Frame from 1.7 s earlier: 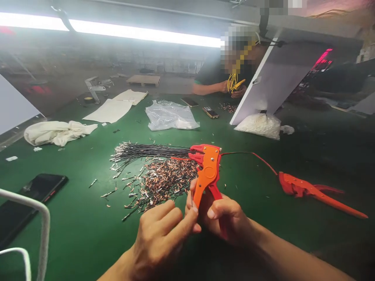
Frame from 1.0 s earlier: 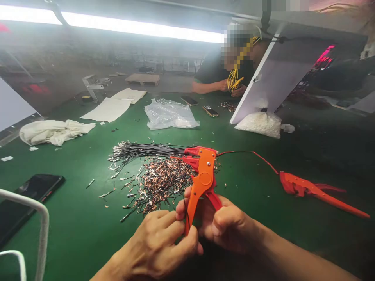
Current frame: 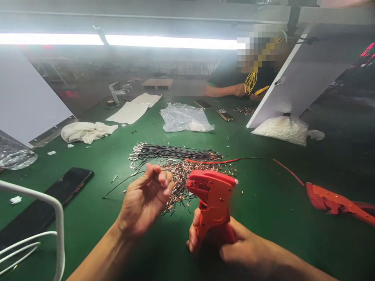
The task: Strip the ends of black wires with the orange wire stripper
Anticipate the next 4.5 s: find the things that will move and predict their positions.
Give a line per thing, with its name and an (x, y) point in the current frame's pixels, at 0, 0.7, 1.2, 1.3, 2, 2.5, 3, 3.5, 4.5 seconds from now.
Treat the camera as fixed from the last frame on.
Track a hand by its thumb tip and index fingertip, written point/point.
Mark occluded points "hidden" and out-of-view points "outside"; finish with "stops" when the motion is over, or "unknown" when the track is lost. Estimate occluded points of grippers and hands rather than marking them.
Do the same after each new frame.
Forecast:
orange wire stripper: (214, 209) (213, 210) (213, 204) (213, 205) (214, 207) (217, 203) (218, 202) (215, 204) (215, 212)
thin black wires with metal terminals: (137, 173) (142, 175) (140, 176) (140, 177) (140, 179) (140, 184) (135, 194) (139, 188) (142, 186)
left hand: (153, 167)/(158, 171) (158, 168)/(166, 175) (159, 168)/(172, 173) (159, 169)/(171, 176) (173, 170)/(180, 184) (175, 182)/(180, 170) (176, 184)/(180, 184) (175, 182)/(180, 186) (175, 186)/(179, 198)
right hand: (214, 262)/(198, 230) (216, 258)/(199, 232) (210, 234)/(203, 233) (210, 235)/(204, 234) (211, 230)/(209, 235) (215, 225)/(213, 232) (217, 223)/(219, 235) (218, 234)/(212, 237) (217, 242)/(210, 248)

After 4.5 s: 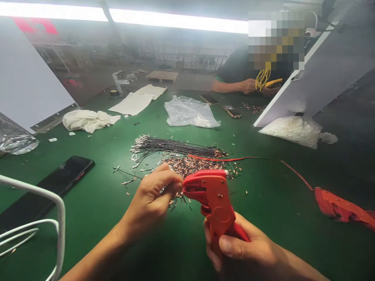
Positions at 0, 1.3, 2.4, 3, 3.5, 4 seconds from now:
orange wire stripper: (220, 212) (218, 205) (202, 224) (195, 239) stops
thin black wires with metal terminals: (144, 179) (143, 180) (129, 198) (143, 198) (147, 199) (143, 208)
left hand: (178, 181)/(182, 194) (180, 177)/(182, 184) (176, 175)/(177, 178) (188, 189)/(189, 198) (191, 196)/(189, 207) (190, 197)/(189, 209)
right hand: (223, 244)/(213, 248) (212, 223)/(217, 232) (212, 229)/(211, 211) (217, 192)/(211, 178) (215, 200)/(211, 201) (218, 195)/(209, 195)

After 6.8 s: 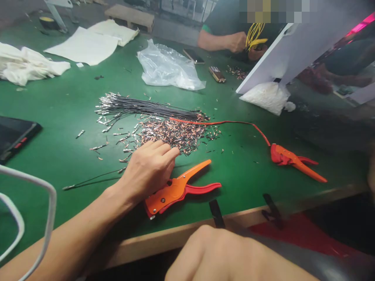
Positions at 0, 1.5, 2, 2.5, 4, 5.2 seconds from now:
orange wire stripper: (176, 190) (176, 190) (176, 190) (176, 190) (197, 133) (204, 138)
thin black wires with metal terminals: (120, 172) (117, 173) (116, 172) (108, 169) (140, 175) (123, 173)
left hand: (172, 155)/(171, 164) (170, 156)/(171, 164) (169, 157)/(172, 163) (163, 143)/(165, 149) (196, 186)/(206, 185) (172, 150)/(177, 146)

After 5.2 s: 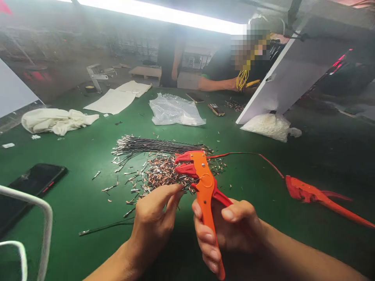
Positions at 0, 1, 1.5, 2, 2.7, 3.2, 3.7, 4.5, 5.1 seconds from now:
orange wire stripper: (206, 185) (207, 192) (203, 184) (205, 177) (215, 191) (213, 197) stops
thin black wires with metal terminals: (131, 221) (138, 228) (135, 226) (129, 219) (115, 190) (113, 191) (116, 190) (119, 190) (119, 187)
left hand: (178, 193)/(183, 189) (187, 204)/(192, 206) (183, 198)/(187, 201) (177, 192)/(180, 193) (163, 181)/(169, 181) (160, 180)/(166, 183) (163, 181)/(169, 184) (165, 182)/(171, 187) (163, 182)/(170, 189)
right hand: (225, 213)/(199, 216) (218, 204)/(206, 233) (209, 192)/(205, 215) (213, 195)/(198, 205) (215, 223)/(202, 214) (214, 234)/(200, 222) (213, 236)/(201, 226) (212, 244)/(213, 236) (209, 240)/(208, 229)

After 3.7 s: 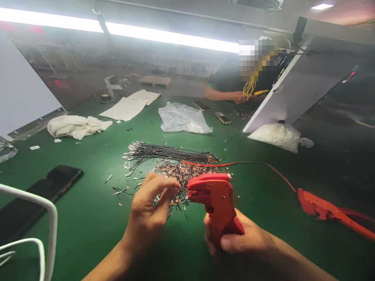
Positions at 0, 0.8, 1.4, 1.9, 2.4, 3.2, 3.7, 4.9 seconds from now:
orange wire stripper: (221, 208) (222, 210) (220, 209) (221, 207) (226, 200) (225, 204) (225, 207) (225, 197)
thin black wires with metal terminals: (132, 194) (134, 194) (135, 191) (136, 192) (140, 191) (129, 220) (129, 214) (129, 203)
left hand: (174, 187)/(180, 191) (176, 189)/(182, 194) (174, 189)/(181, 196) (177, 190)/(182, 196) (181, 193)/(182, 192) (181, 191)/(188, 192) (177, 191)/(186, 197) (177, 189)/(182, 191)
right hand: (223, 247)/(210, 236) (223, 255)/(222, 247) (219, 251)/(218, 240) (218, 243)/(221, 242) (220, 224)/(228, 239) (223, 225)/(217, 238) (221, 229)/(223, 244) (231, 214)/(216, 230)

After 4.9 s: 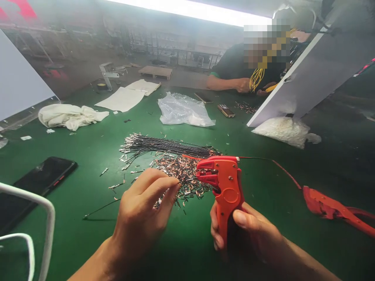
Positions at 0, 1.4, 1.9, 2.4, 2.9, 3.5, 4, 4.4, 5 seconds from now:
orange wire stripper: (228, 195) (203, 227) (206, 230) (206, 230) (206, 230) (206, 230) (206, 230) (206, 230) (203, 227)
thin black wires with metal terminals: (120, 200) (138, 215) (146, 218) (146, 222) (149, 224) (148, 225) (143, 213) (139, 203) (133, 188)
left hand: (174, 185)/(180, 187) (188, 204)/(194, 213) (202, 218)/(200, 222) (200, 214)/(198, 230) (198, 210)/(201, 229) (199, 224)/(205, 223) (217, 249)/(220, 252) (217, 255)/(222, 267) (175, 198)/(186, 195)
right hand: (233, 214)/(217, 229) (201, 256)/(207, 212) (211, 212)/(204, 213) (212, 211)/(210, 216) (209, 204)/(211, 209) (215, 199)/(211, 204) (208, 216)/(191, 227) (207, 226)/(193, 224) (219, 225)/(214, 209)

